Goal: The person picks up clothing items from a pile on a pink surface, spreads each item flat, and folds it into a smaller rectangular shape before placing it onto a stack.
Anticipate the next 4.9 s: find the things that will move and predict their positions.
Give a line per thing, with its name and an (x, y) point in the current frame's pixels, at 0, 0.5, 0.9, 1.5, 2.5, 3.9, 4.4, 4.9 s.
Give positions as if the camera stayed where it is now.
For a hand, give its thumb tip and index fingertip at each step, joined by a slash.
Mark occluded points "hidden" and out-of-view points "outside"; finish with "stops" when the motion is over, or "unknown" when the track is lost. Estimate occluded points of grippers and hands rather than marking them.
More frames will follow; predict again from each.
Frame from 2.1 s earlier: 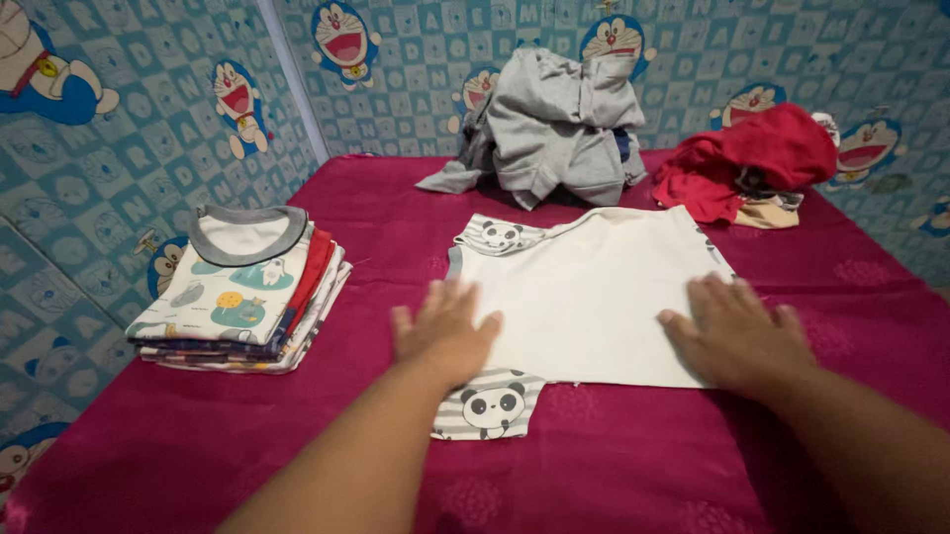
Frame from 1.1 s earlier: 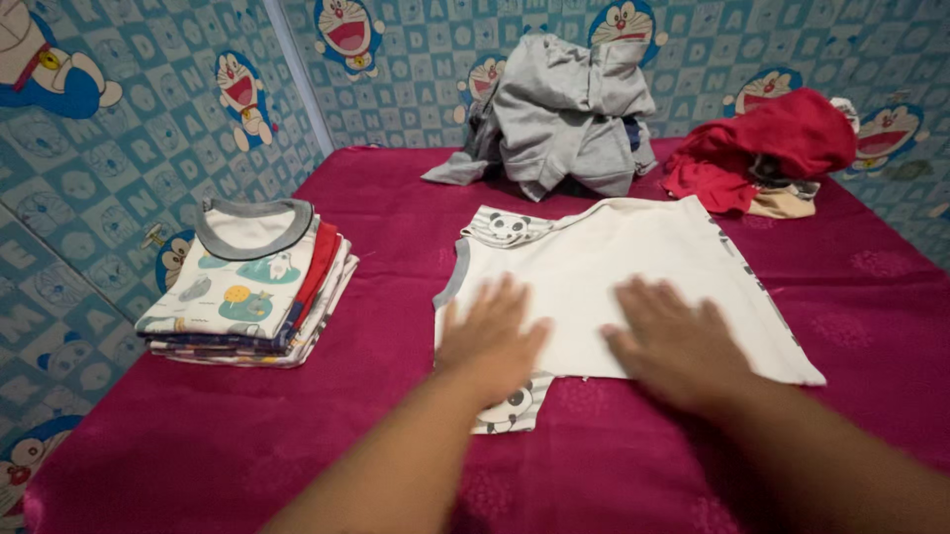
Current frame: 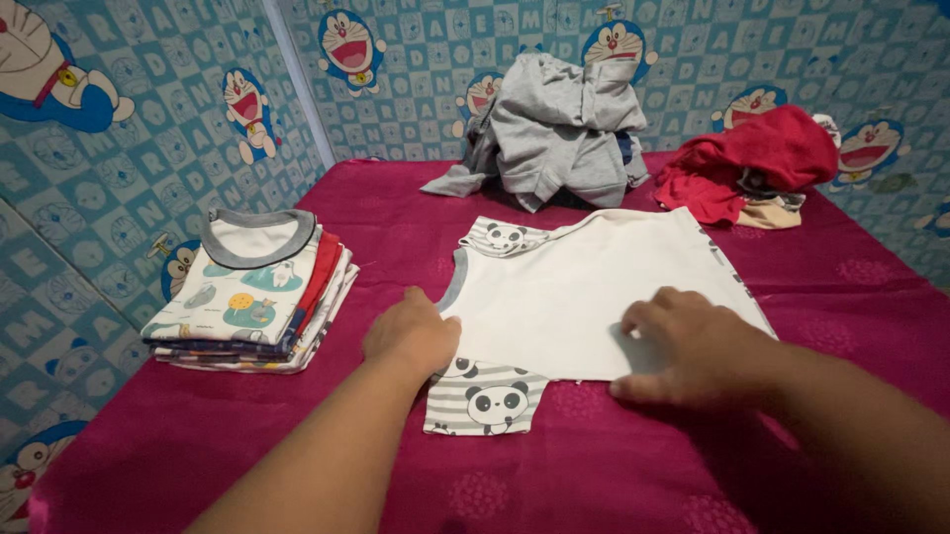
white and gray striped panda shirt: (586, 303) (581, 312) (593, 323) stops
left hand: (451, 320)/(409, 298) (443, 346)/(429, 333) (507, 324)/(494, 313) (508, 284)/(508, 275) (489, 262)/(464, 238) (565, 315)/(543, 278) (496, 315)/(477, 272) (493, 345)/(472, 306)
right hand: (626, 380)/(632, 332) (717, 381)/(703, 379) (621, 337)/(620, 306) (655, 298)/(658, 273) (667, 263)/(692, 236) (596, 322)/(614, 279) (676, 339)/(698, 311) (678, 343)/(702, 306)

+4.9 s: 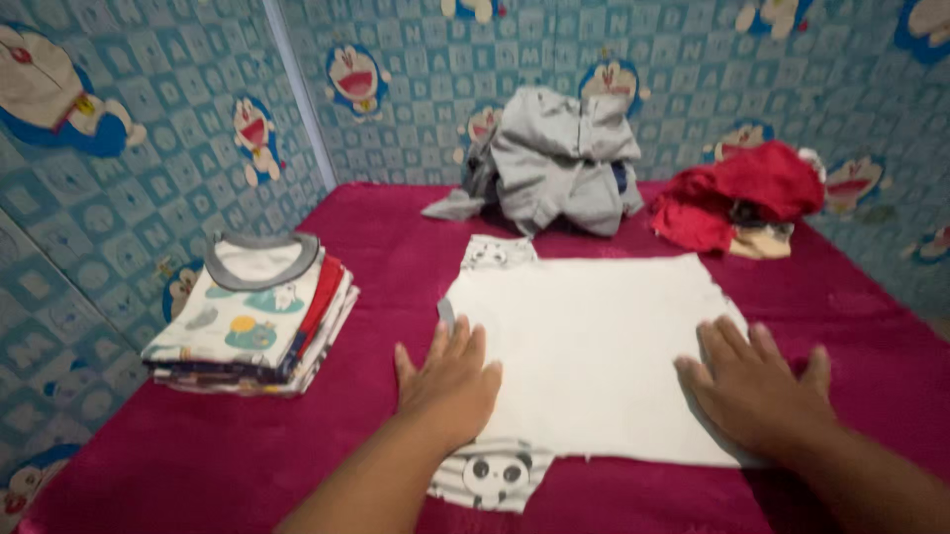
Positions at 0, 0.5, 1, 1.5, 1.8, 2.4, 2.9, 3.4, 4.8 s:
white and gray striped panda shirt: (591, 350) (591, 350) (591, 350) (591, 350) (591, 350) (591, 350) (610, 351) (606, 348) (602, 343)
left hand: (496, 369)/(475, 328) (515, 375)/(493, 330) (533, 387)/(515, 344) (553, 404)/(537, 352) (554, 406)/(539, 353) (522, 501)/(523, 395) (455, 450)/(466, 420) (472, 386)/(481, 372) (460, 346)/(423, 334)
right hand: (686, 368)/(709, 330) (663, 367)/(687, 323) (651, 386)/(669, 341) (618, 403)/(625, 345) (681, 383)/(697, 338) (637, 458)/(644, 389) (686, 439)/(648, 393) (790, 401)/(773, 388) (765, 344)/(786, 341)

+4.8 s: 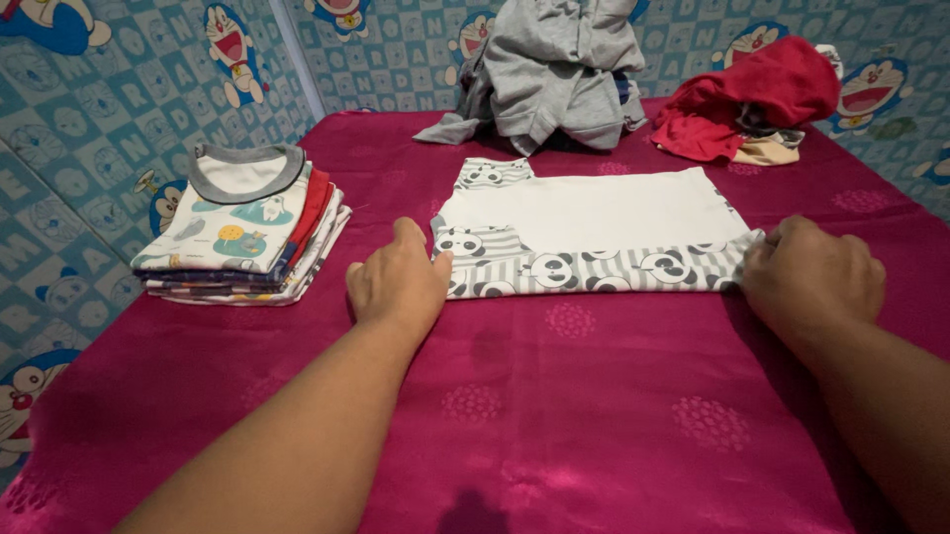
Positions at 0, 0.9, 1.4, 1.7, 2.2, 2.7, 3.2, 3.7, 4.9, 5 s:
left hand: (449, 258)/(411, 246) (513, 263)/(492, 227) (558, 271)/(547, 230) (487, 272)/(472, 237) (527, 273)/(502, 232) (568, 264)/(546, 227) (581, 227)/(567, 198) (481, 186)/(465, 170) (466, 197)/(473, 194) (470, 211)/(475, 210)
right hand: (755, 252)/(776, 250) (665, 258)/(683, 242) (598, 263)/(605, 231) (712, 252)/(734, 231) (685, 261)/(709, 236) (618, 252)/(632, 221) (592, 236)/(601, 208) (696, 197)/(714, 188) (722, 225)/(726, 211) (727, 233)/(729, 214)

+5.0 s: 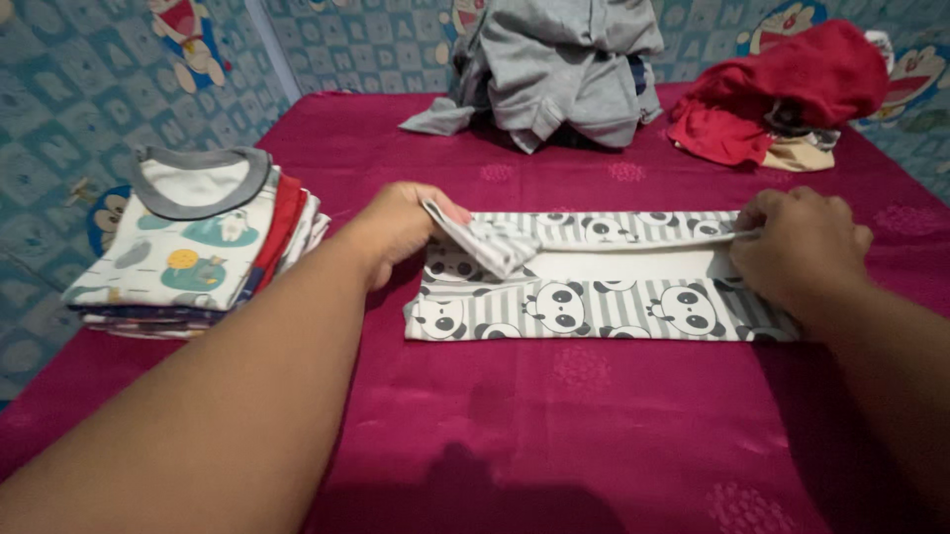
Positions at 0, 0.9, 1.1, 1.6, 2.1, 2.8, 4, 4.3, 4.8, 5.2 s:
left hand: (461, 224)/(466, 224) (534, 214)/(520, 224) (559, 251)/(552, 228) (510, 238)/(489, 195) (462, 235)/(448, 192) (540, 246)/(525, 198) (543, 271)/(533, 219) (483, 265)/(462, 230) (527, 258)/(520, 223) (528, 266)/(524, 227)
right hand: (745, 249)/(746, 226) (678, 246)/(686, 224) (586, 264)/(579, 227) (641, 230)/(661, 203) (678, 216)/(716, 197) (594, 252)/(612, 221) (605, 264)/(613, 231) (673, 269)/(697, 242) (622, 257)/(635, 219) (618, 260)/(632, 222)

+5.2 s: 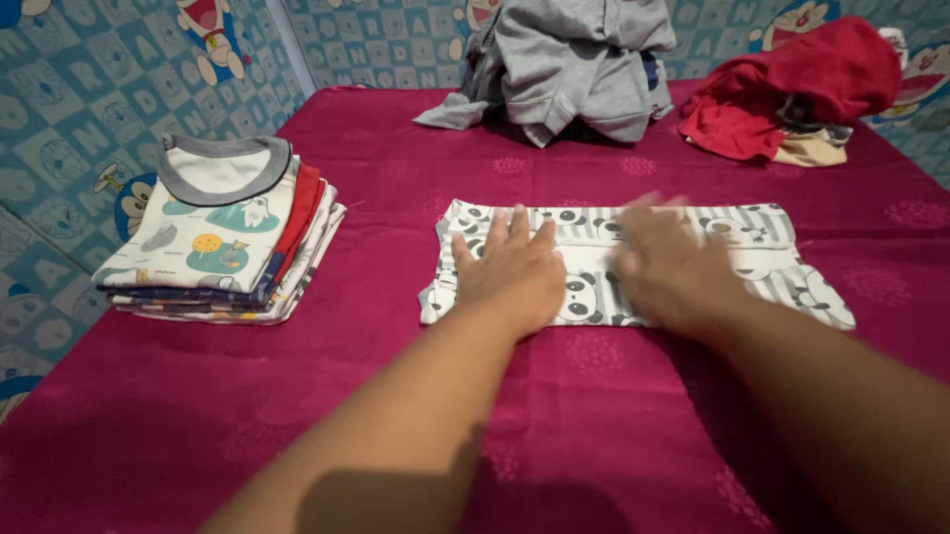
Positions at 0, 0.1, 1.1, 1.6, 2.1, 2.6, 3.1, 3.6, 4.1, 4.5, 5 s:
left hand: (543, 251)/(538, 212) (555, 255)/(546, 217) (580, 278)/(550, 223) (538, 280)/(520, 231) (524, 299)/(519, 248) (559, 290)/(527, 224) (487, 297)/(478, 231) (537, 302)/(523, 246) (586, 235)/(575, 186) (536, 213)/(517, 185) (502, 218)/(469, 193)
right hand: (634, 245)/(647, 208) (620, 255)/(628, 217) (704, 256)/(724, 209) (677, 297)/(682, 251) (676, 304)/(682, 259) (587, 296)/(629, 240) (753, 285)/(792, 233) (678, 268)/(693, 228) (636, 247)/(647, 201) (642, 240)/(663, 206) (680, 221)/(711, 200)

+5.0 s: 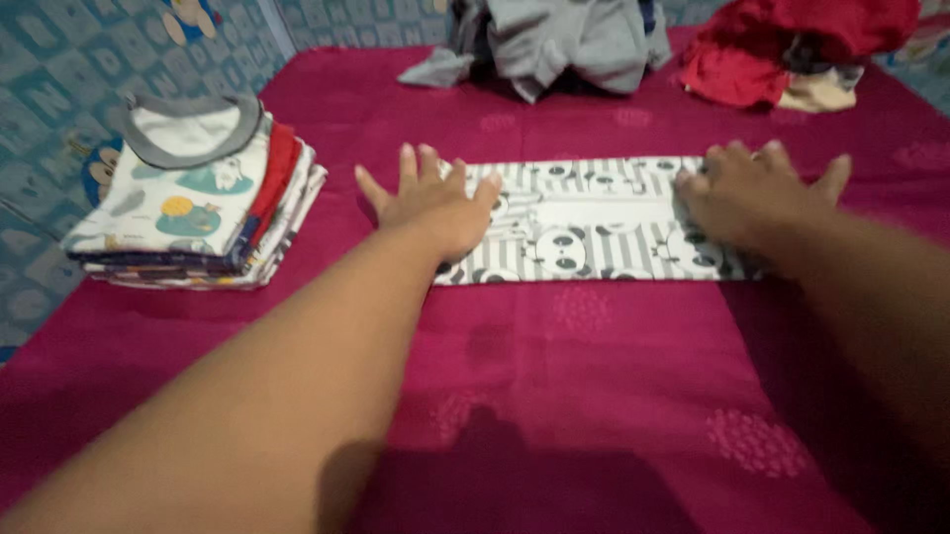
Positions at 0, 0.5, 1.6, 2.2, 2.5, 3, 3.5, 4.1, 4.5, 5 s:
white and gray striped panda shirt: (609, 215) (609, 215) (609, 215) (609, 215) (609, 217) (663, 232) (594, 226) (569, 250) (559, 255) (559, 255)
left hand: (491, 180)/(459, 157) (503, 203)/(485, 173) (543, 204)/(530, 167) (516, 201)/(493, 162) (609, 206)/(585, 164) (691, 232)/(664, 202) (524, 137)/(584, 129) (512, 190)/(551, 183) (411, 142)/(431, 146) (543, 212)/(540, 178)
right hand: (673, 181)/(706, 160) (656, 198)/(681, 160) (584, 222)/(592, 173) (745, 200)/(809, 224) (735, 194)/(770, 226) (788, 115)/(769, 146) (600, 83)/(590, 87) (587, 193)/(599, 156) (569, 214)/(597, 181) (564, 232)/(579, 186)

